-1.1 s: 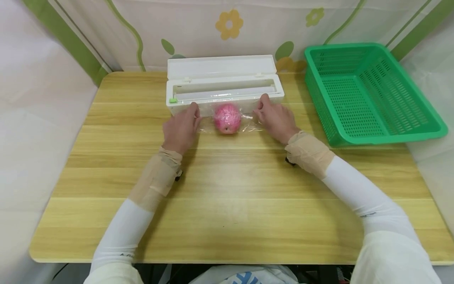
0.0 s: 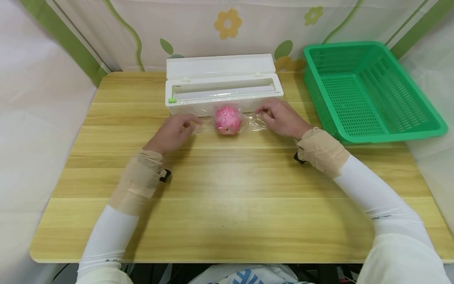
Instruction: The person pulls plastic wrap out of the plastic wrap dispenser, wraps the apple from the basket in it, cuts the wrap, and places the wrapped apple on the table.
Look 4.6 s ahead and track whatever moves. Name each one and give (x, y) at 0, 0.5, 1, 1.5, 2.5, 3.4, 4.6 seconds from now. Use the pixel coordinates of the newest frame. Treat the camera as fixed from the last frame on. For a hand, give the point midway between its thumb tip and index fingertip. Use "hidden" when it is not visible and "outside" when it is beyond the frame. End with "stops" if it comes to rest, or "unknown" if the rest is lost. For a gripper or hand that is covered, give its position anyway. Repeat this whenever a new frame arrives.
left hand: (197, 124) (200, 126) (201, 126) (202, 127) (192, 130) (187, 132) (187, 140)
right hand: (260, 112) (258, 114) (253, 121) (253, 122) (275, 125) (276, 127) (274, 134)

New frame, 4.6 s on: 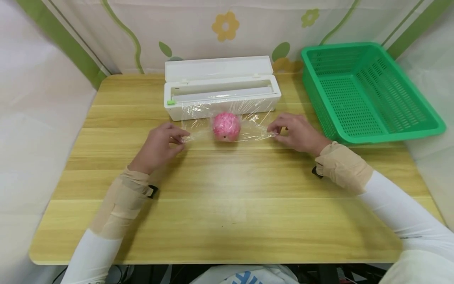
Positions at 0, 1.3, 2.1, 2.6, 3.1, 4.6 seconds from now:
pink-red apple: (226, 127) (225, 112) (226, 113) (226, 111) (226, 106) (229, 105)
clear plastic wrap sheet: (227, 123) (227, 111) (227, 112) (227, 111) (227, 107) (228, 106)
left hand: (186, 141) (182, 121) (183, 121) (184, 116) (184, 111) (189, 108)
right hand: (272, 135) (271, 112) (270, 110) (269, 105) (271, 97) (269, 93)

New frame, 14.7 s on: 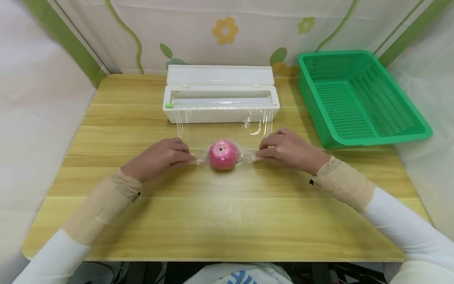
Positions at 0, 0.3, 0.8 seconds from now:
left hand: (190, 163) (191, 164) (170, 112)
right hand: (260, 158) (260, 160) (231, 132)

